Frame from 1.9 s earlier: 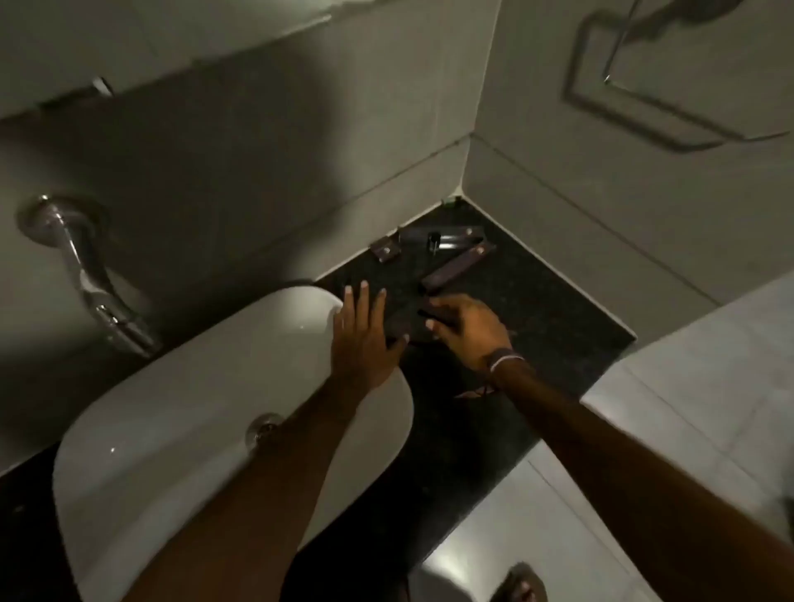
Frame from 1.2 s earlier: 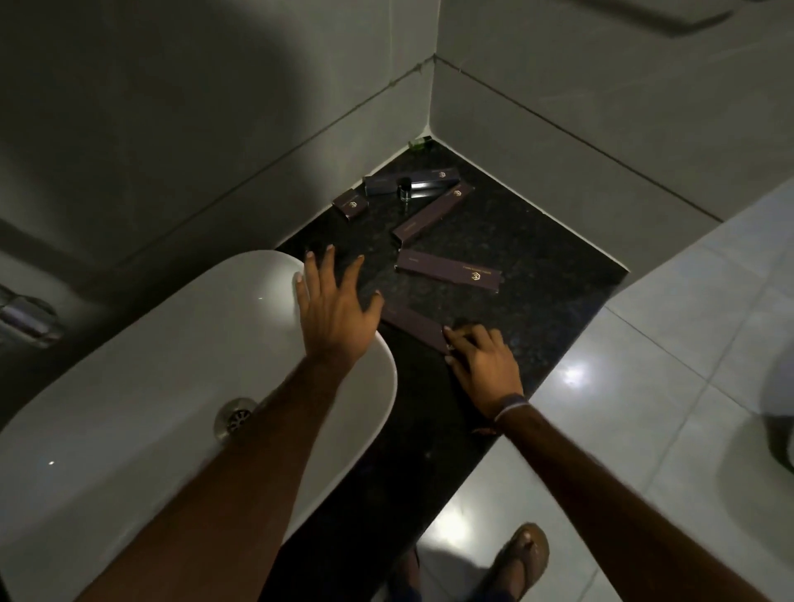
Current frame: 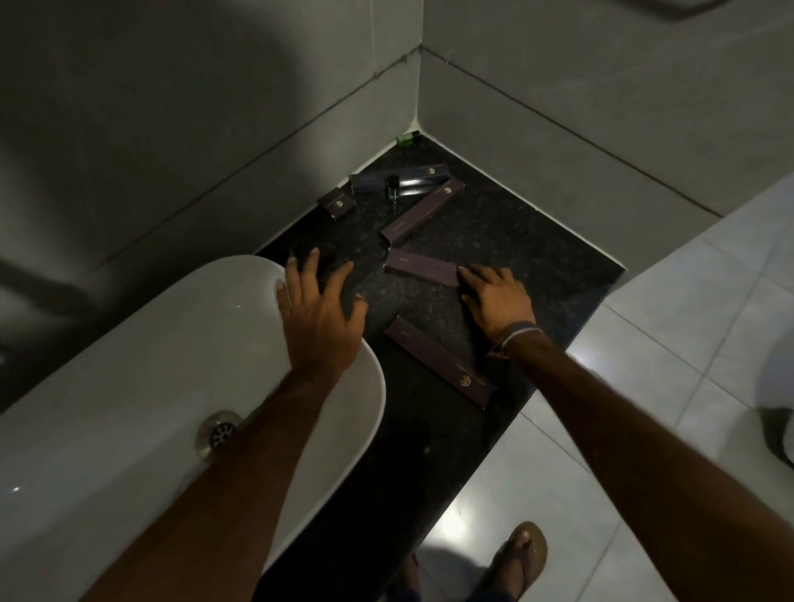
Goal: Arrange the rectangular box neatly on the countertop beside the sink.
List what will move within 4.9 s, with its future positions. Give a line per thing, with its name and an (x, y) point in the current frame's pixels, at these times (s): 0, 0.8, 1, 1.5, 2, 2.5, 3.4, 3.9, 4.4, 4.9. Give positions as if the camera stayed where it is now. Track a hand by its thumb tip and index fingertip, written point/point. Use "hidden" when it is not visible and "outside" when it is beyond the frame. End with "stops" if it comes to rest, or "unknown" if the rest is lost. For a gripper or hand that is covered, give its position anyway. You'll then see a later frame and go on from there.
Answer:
long purple-brown rectangular box: (437, 269) (465, 322) stops
slim mauve rectangular box: (422, 211) (422, 211) (422, 211) (422, 211) (462, 241) (488, 287) (480, 282) stops
long blue-grey rectangular box: (399, 179) (399, 179) (399, 179) (399, 179) (399, 179) (399, 179) (399, 179) (399, 176) (499, 238) (509, 258)
left hand: (355, 296)/(343, 265) (353, 295)/(344, 267) (352, 296)/(346, 269) (347, 299)/(348, 272) (349, 298)/(351, 277) (347, 295)/(351, 280) (345, 298)/(352, 287) (349, 305)/(357, 297) (346, 300)/(353, 300) (347, 295)/(353, 304)
right hand: (466, 295)/(465, 265) (492, 366)/(500, 330) (507, 369)/(525, 345) (447, 275)/(449, 242) (447, 247)/(439, 223) (478, 288)/(481, 261) (476, 278)/(483, 262) (426, 185)/(416, 160) (526, 263)/(520, 241) (537, 288)/(535, 266)

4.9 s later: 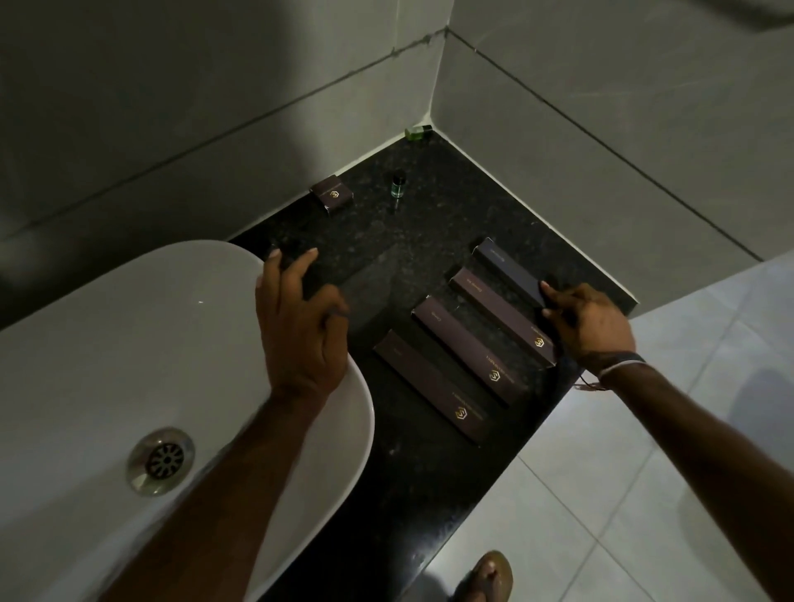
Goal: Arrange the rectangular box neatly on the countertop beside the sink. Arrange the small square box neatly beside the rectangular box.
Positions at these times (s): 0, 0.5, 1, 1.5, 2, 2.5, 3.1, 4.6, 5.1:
small square brown box: hidden hidden hidden hidden (349, 277) (350, 288) (359, 315) stops
small square brown box: (331, 192) (331, 192) (331, 192) (331, 192) (331, 192) (331, 192) (331, 192) (399, 268) (396, 271)
right hand: (546, 315)/(545, 290) (550, 323)/(550, 298) (512, 277)/(531, 245) (271, 267)/(251, 241) (367, 275)/(339, 252) (351, 292)/(354, 265) (366, 312)/(343, 288) (395, 281)/(407, 255) (391, 275)/(410, 256)

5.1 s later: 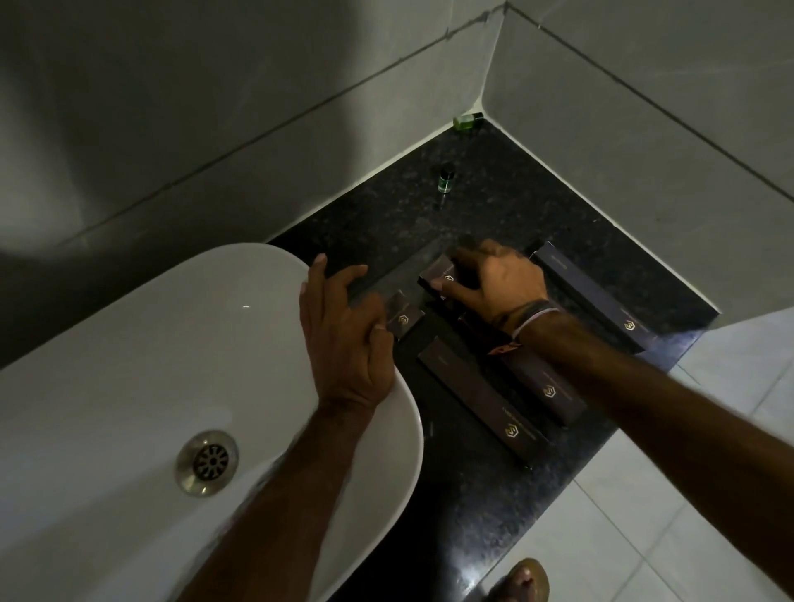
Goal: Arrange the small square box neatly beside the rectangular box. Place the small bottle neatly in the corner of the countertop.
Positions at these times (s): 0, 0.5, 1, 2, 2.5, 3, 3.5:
small dark bottle with black cap: (445, 179) (445, 179) (457, 199) (482, 241) (475, 239) stops
small green bottle with black cap: (468, 122) (468, 122) (468, 122) (468, 122) (468, 122) (481, 145) (511, 218)
right hand: (439, 279)/(458, 257) (436, 272)/(463, 249) (429, 186)/(458, 158) (471, 259)/(485, 232) (478, 151)/(481, 123) (480, 150)/(489, 129) (504, 234)/(507, 217)

